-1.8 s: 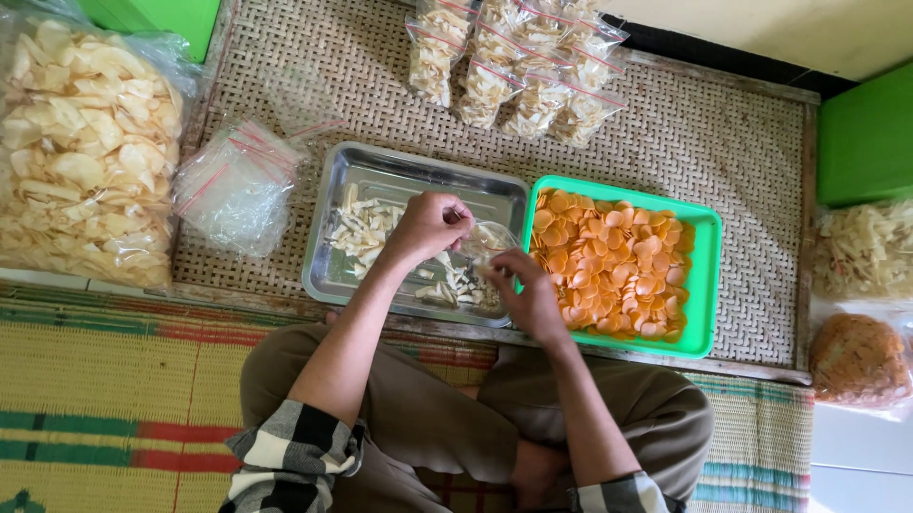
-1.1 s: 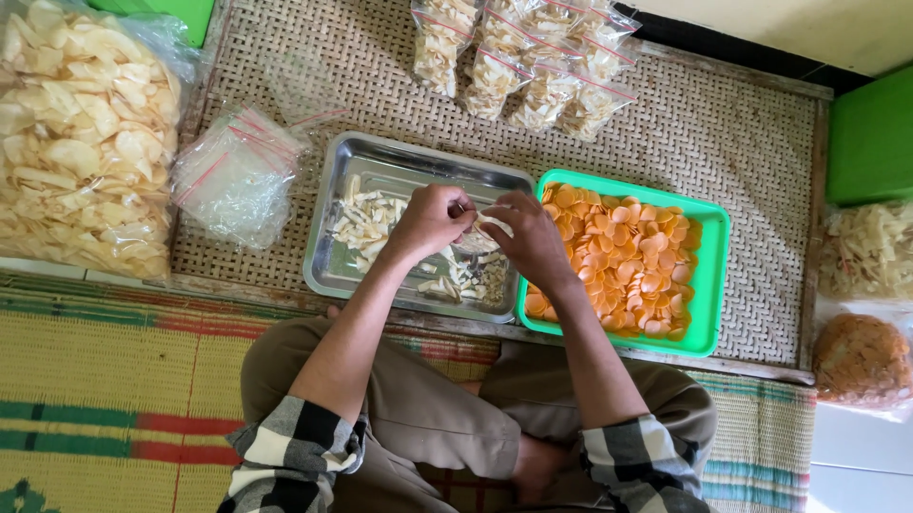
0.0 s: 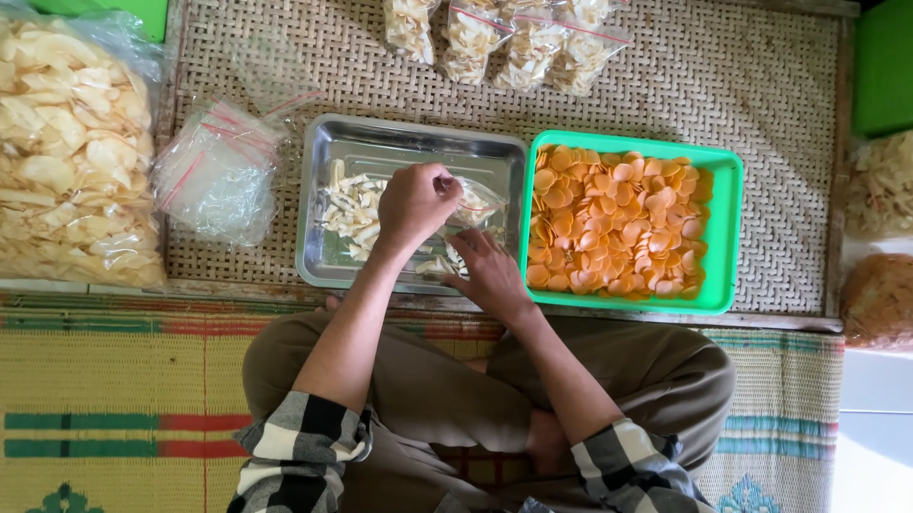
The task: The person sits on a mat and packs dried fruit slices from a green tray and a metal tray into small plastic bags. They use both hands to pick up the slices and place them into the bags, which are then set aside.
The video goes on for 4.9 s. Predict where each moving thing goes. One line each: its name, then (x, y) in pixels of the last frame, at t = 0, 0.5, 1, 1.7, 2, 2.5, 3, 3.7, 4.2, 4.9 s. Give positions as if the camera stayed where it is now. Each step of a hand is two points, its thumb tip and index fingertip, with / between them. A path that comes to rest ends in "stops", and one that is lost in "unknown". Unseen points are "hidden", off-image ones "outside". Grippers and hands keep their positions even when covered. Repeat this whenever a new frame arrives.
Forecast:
right hand: (445, 279)/(449, 242) (438, 265)/(437, 256) (457, 259)/(456, 249) (488, 203)/(485, 200) (476, 204)/(471, 204) (496, 223)/(487, 199) (496, 212)/(489, 200) (468, 204)/(475, 202) (483, 206)/(479, 207) (410, 256)/(416, 245)

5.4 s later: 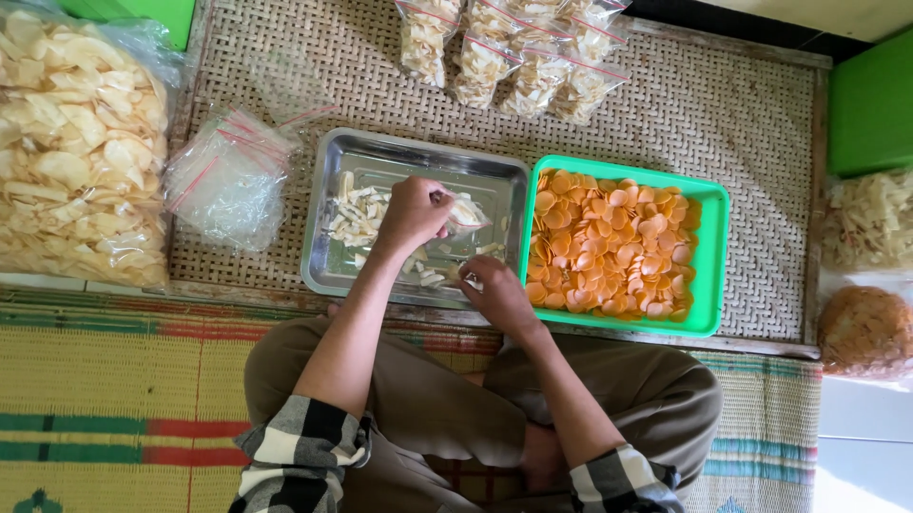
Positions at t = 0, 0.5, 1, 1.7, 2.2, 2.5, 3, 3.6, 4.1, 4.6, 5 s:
pinch of pale dried fruit slices: (464, 276) (491, 200) (486, 204) (483, 200) (479, 211) hidden hidden hidden hidden hidden hidden
right hand: (456, 283)/(459, 278) (487, 214)/(499, 208) (478, 214)/(478, 209) (481, 212)/(487, 207) (482, 221)/(485, 219) (491, 227)/(489, 225) (485, 237)/(483, 235) (481, 213)/(483, 209) (477, 221)/(467, 210) (485, 222)/(477, 207) (476, 225)/(473, 220)

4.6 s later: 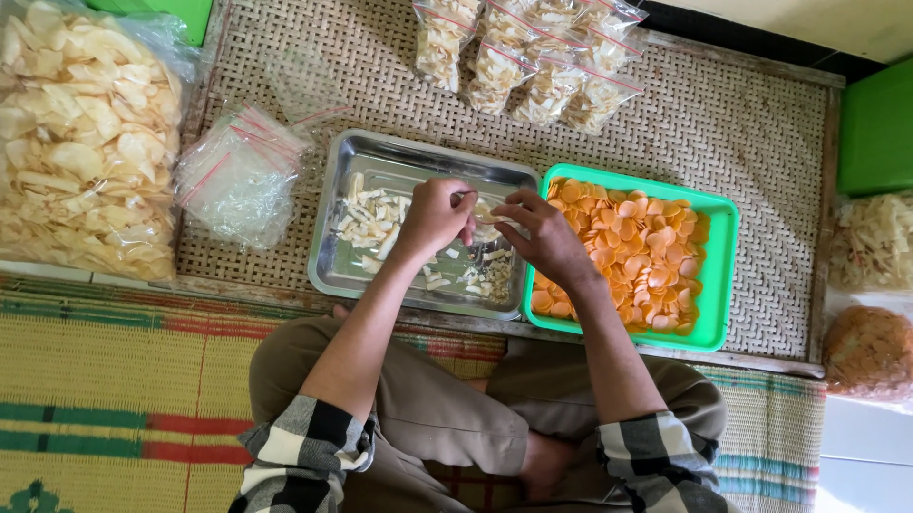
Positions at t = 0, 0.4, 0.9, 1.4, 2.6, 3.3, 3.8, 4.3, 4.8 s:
small clear zip bag with red seal: (484, 221) (482, 222) (484, 227) (488, 241) (491, 231) stops
left hand: (476, 199)/(477, 198) (475, 201)/(475, 202) (477, 200)/(474, 204) (481, 222)/(483, 219) (477, 213)/(479, 217) (472, 210)/(470, 212) (477, 214)/(476, 221) (482, 215)/(481, 220) (482, 220)/(483, 221)
right hand: (498, 226)/(490, 211) (488, 229)/(486, 224) (495, 217)/(493, 214) (495, 226)/(497, 223) (508, 217)/(510, 217) (520, 218)/(521, 222) (521, 223)/(525, 225) (509, 220)/(513, 220) (496, 224)/(503, 218)

